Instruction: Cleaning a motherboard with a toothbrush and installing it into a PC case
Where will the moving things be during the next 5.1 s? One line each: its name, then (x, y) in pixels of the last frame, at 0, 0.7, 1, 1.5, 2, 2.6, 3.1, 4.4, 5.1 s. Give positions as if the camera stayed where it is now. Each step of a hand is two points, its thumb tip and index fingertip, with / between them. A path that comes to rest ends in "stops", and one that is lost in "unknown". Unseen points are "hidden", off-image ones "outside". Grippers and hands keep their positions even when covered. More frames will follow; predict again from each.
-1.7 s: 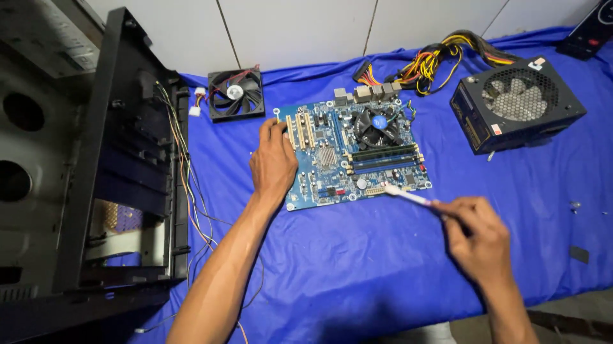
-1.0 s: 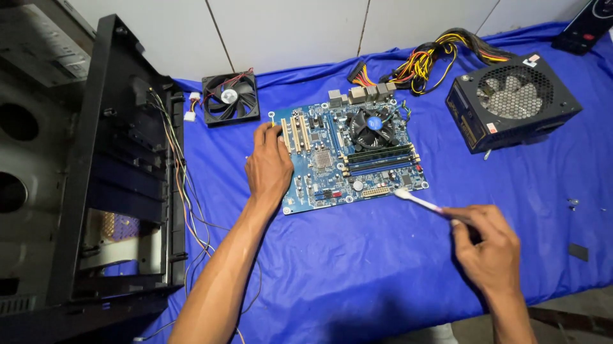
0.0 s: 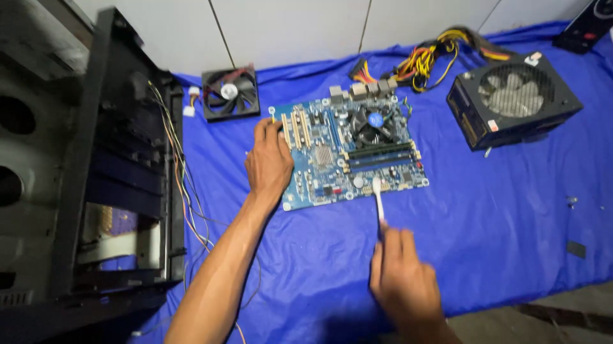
blue motherboard with CPU fan: (347, 149) (347, 149) (347, 149) (347, 149) (347, 149) (347, 149) (347, 149) (355, 148) (397, 93)
white and pink toothbrush: (381, 217) (383, 222) (379, 228) (376, 222) (383, 224) (379, 232) (382, 225) (439, 197) (456, 177)
left hand: (282, 138)/(278, 124) (282, 140)/(278, 126) (281, 141)/(277, 126) (281, 142)/(275, 124) (279, 142)/(272, 125) (279, 141)/(271, 124) (278, 141)/(271, 123) (346, 95)/(324, 95) (333, 88)/(317, 61)
right hand: (381, 246)/(389, 224) (385, 252)/(388, 230) (380, 259)/(383, 236) (377, 255)/(380, 229) (388, 257)/(390, 234) (384, 269)/(385, 245) (386, 260)/(386, 233) (429, 202)/(412, 195) (447, 177)/(436, 186)

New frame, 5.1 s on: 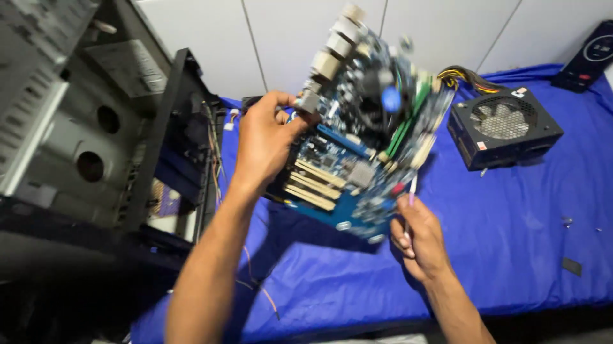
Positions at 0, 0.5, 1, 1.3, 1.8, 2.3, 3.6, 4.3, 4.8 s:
blue motherboard with CPU fan: (362, 134) (351, 168) (341, 176) (338, 175) (347, 187) (357, 179) (341, 171) stops
white and pink toothbrush: (412, 198) (418, 117) (363, 107) (346, 104) (406, 158) (450, 171) (322, 218) (325, 196) (345, 214)
left hand: (309, 126)/(300, 110) (330, 203)/(314, 196) (362, 227)/(342, 212) (358, 228)/(349, 229) (288, 238)/(288, 211) (294, 218)/(292, 195) (298, 199)/(288, 175) stops
right hand: (405, 198)/(398, 206) (412, 130)/(426, 147) (363, 117)/(383, 128) (348, 113)/(363, 120) (409, 170)/(422, 173) (450, 182)/(441, 191) (333, 252)/(324, 222) (363, 226)/(330, 194) (353, 240)/(347, 214)

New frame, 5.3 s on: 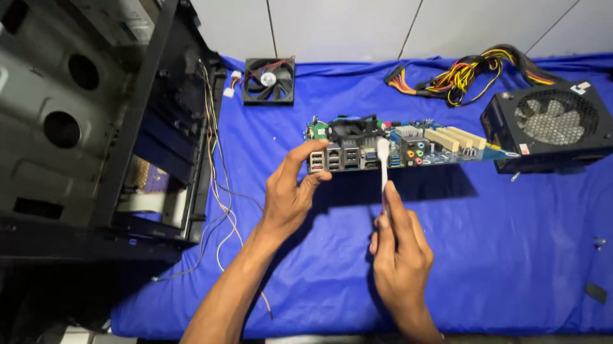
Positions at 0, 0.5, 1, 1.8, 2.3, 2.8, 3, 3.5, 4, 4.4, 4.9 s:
blue motherboard with CPU fan: (396, 146) (400, 147) (403, 149) (404, 148) (402, 151) (401, 147) (398, 148) (394, 156) (392, 159) (398, 159) (399, 161)
white and pink toothbrush: (385, 185) (422, 192) (463, 180) (489, 171) (453, 181) (371, 194) (357, 207) (360, 191) (419, 203) (389, 205) (390, 221)
left hand: (331, 174)/(321, 144) (330, 175)/(322, 146) (332, 178)/(324, 146) (333, 179)/(324, 146) (334, 180)/(326, 148) (332, 179)/(326, 147) (332, 182)/(325, 149) (333, 189)/(326, 157) stops
right hand: (382, 223)/(386, 188) (421, 233)/(426, 201) (483, 218)/(471, 182) (508, 201)/(502, 174) (478, 213)/(461, 184) (385, 225)/(378, 200) (364, 242)/(363, 214) (394, 225)/(368, 193) (433, 235)/(427, 203) (394, 237)/(396, 207) (388, 253)/(394, 223)

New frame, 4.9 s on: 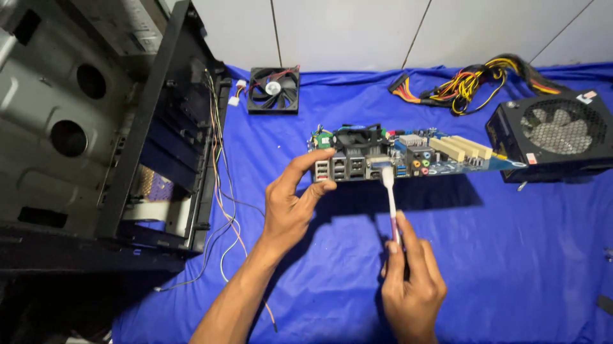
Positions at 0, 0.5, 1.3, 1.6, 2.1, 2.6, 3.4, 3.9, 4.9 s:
white and pink toothbrush: (394, 215) (443, 194) (460, 198) (445, 196) (371, 213) (382, 206) (367, 195) (455, 200) (449, 193)
right hand: (393, 247)/(398, 217) (448, 225)/(452, 197) (487, 225)/(472, 198) (462, 221)/(455, 196) (385, 247)/(380, 218) (397, 234)/(389, 207) (374, 229)/(378, 201) (463, 230)/(467, 203) (477, 216)/(458, 190)

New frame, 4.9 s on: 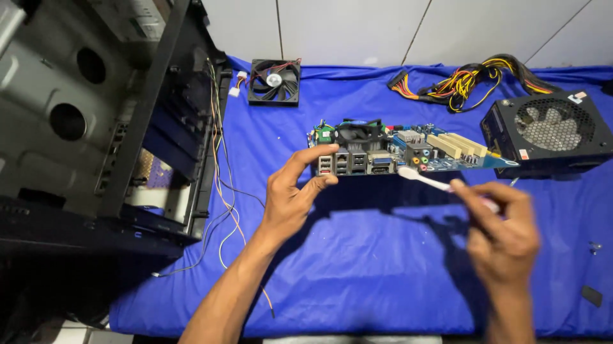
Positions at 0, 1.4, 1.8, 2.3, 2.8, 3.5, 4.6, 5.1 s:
white and pink toothbrush: (448, 188) (374, 191) (390, 196) (407, 211) (392, 206) (404, 193) (463, 205) (487, 203)
left hand: (337, 180)/(333, 149) (337, 184)/(333, 151) (339, 183)/(333, 152) (338, 185)/(332, 152) (336, 181)/(331, 150) (336, 187)/(332, 155) (338, 191)/(334, 159) (338, 192)/(335, 160)
right hand: (474, 212)/(457, 185) (402, 224)/(388, 197) (412, 221)/(402, 202) (411, 237)/(416, 220) (391, 233)/(401, 214) (422, 210)/(420, 197) (473, 224)/(472, 207) (492, 223)/(494, 207)

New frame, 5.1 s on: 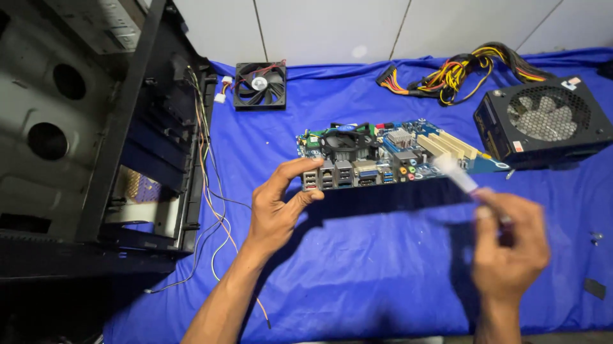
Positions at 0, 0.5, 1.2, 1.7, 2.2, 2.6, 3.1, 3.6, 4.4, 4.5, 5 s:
blue motherboard with CPU fan: (389, 157) (388, 157) (389, 157) (388, 156) (388, 157) (383, 157) (384, 168) (366, 164) (366, 164) (366, 164) (359, 170)
white and pink toothbrush: (475, 192) (438, 196) (432, 200) (440, 196) (411, 200) (381, 198) (521, 205) (502, 208) (468, 180) (469, 174) (470, 150)
left hand: (323, 195)/(318, 162) (323, 196)/(317, 163) (324, 197)/(316, 163) (324, 197)/(317, 165) (324, 196)/(318, 164) (323, 198)/(317, 166) (328, 232)/(341, 196) (332, 236)/(343, 204) (305, 194)/(308, 170) (313, 186)/(308, 163) (328, 184)/(303, 187)
right hand: (482, 212)/(483, 196) (452, 213)/(451, 199) (444, 215)/(447, 203) (456, 214)/(456, 197) (428, 220)/(425, 200) (400, 218)/(392, 200) (534, 235)/(535, 214) (516, 231)/(517, 211) (469, 189)/(478, 174) (477, 179)/(478, 162) (447, 177)/(452, 166)

